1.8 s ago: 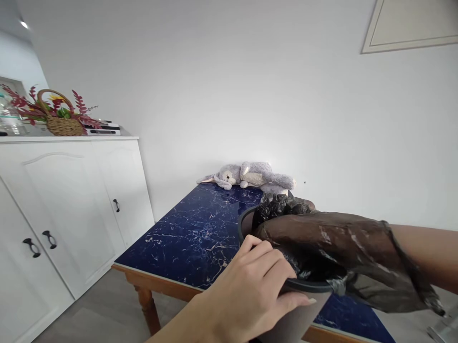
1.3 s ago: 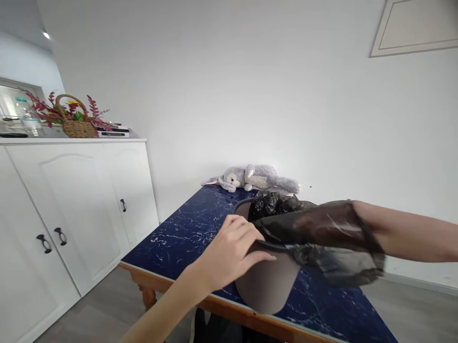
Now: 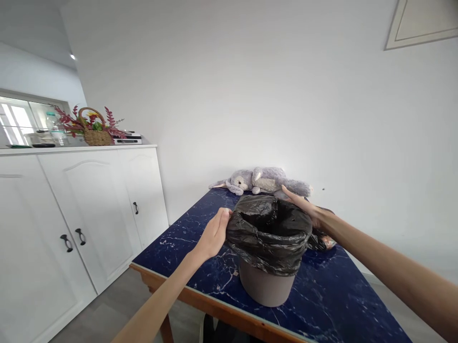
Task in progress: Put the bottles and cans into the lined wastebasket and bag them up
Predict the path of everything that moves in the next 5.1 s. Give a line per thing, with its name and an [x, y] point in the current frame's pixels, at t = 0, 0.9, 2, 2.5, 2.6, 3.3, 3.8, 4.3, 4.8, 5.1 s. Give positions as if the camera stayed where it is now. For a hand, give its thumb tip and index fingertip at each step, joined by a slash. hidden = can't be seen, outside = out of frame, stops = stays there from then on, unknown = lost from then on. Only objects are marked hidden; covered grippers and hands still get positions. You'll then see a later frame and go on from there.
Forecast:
gray plastic wastebasket: [268, 259] [273, 258] [359, 259] stops
black bin liner: [269, 232] [273, 243] [364, 240] stops
left hand: [227, 211]/[235, 219] [266, 287]/[241, 225] [225, 264]/[225, 251] [225, 263]/[225, 249] [224, 262]/[225, 249] [218, 257]/[221, 253] [215, 255]/[217, 258] stops
right hand: [284, 187]/[270, 210] [290, 254]/[295, 246] [343, 283]/[338, 270] [291, 298]/[283, 287] [290, 301]/[282, 286] [294, 301]/[285, 287] [295, 298]/[286, 285] [296, 294]/[286, 283] [297, 292]/[287, 283] [298, 290]/[287, 284]

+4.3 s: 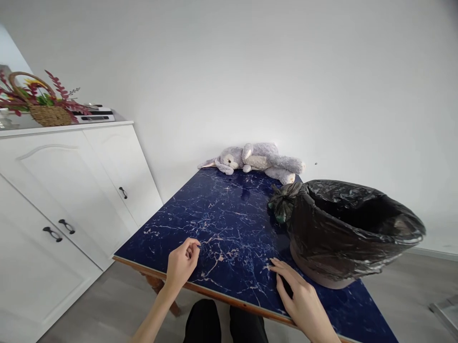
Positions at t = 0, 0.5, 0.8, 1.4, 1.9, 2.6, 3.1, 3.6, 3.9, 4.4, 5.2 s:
black plastic bag with cans: [284, 204] [284, 204] [284, 204] [284, 204] [284, 204] [283, 204] [281, 210] [281, 210] [281, 210] [279, 210] [239, 228]
left hand: [197, 245]/[199, 247] [197, 245]/[199, 247] [196, 246]/[199, 248] [196, 246]/[199, 248] [196, 247]/[199, 249] [196, 249]/[199, 252] [195, 248]/[198, 251] [196, 247]/[199, 250] [195, 248]/[198, 251] [195, 248]/[198, 251] [208, 245]/[214, 241]
right hand: [277, 279]/[268, 267] [278, 277]/[269, 268] [278, 276]/[269, 269] [279, 275]/[270, 270] [278, 277]/[269, 270] [262, 220]/[266, 212] [254, 231]/[252, 217] [312, 257]/[300, 246] [255, 238]/[253, 225] [249, 223]/[253, 215] [232, 263]/[237, 255]

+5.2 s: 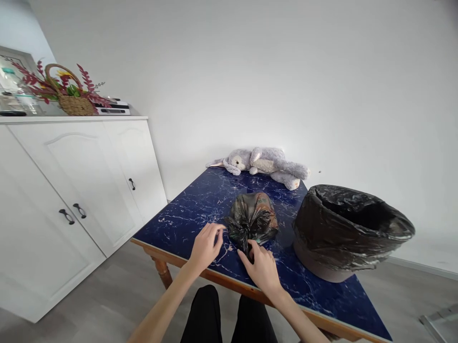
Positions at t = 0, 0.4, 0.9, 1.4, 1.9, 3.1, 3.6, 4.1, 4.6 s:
black plastic bag with cans: [251, 219] [254, 226] [253, 226] [245, 236] [245, 231] [237, 238] [237, 239] [230, 243] [230, 243]
small clear bottle with teal cap: hidden hidden hidden hidden hidden hidden [210, 232] [165, 201] [186, 196]
left hand: [222, 232]/[227, 229] [244, 225]/[251, 226] [236, 205]/[236, 197] [217, 204]/[211, 194] [232, 247]/[232, 247] unknown
right hand: [241, 250]/[245, 244] [254, 266]/[251, 272] [253, 268]/[251, 240] [245, 284]/[234, 268] [234, 247]/[239, 243] [283, 246]/[277, 246] stops

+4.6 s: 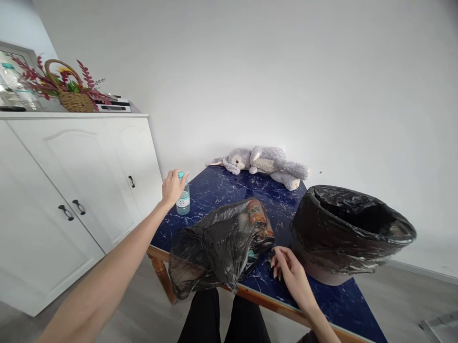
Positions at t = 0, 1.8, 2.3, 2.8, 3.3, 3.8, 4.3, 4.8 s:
small clear bottle with teal cap: hidden hidden hidden hidden [129, 231] [161, 207] stops

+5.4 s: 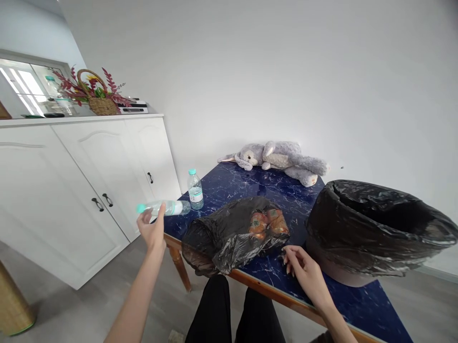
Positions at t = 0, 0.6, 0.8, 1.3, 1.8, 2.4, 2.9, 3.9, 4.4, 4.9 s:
small clear bottle with teal cap: [195, 191] [195, 191] [195, 191] [195, 191] [195, 191] [195, 191] [195, 191] [222, 201] [183, 194] [182, 194]
small clear bottle with teal cap: [166, 209] [193, 205] [195, 209] [176, 201] [173, 202] [185, 195] [193, 188] [197, 185] stops
left hand: [163, 205]/[146, 211] [185, 193]/[179, 187] [203, 209]/[190, 197] [178, 211]/[167, 200] [171, 211]/[165, 198] [187, 196]/[181, 186] [199, 182]/[186, 170] [227, 207]/[226, 192] [194, 198]/[179, 185] [191, 195]/[177, 187]

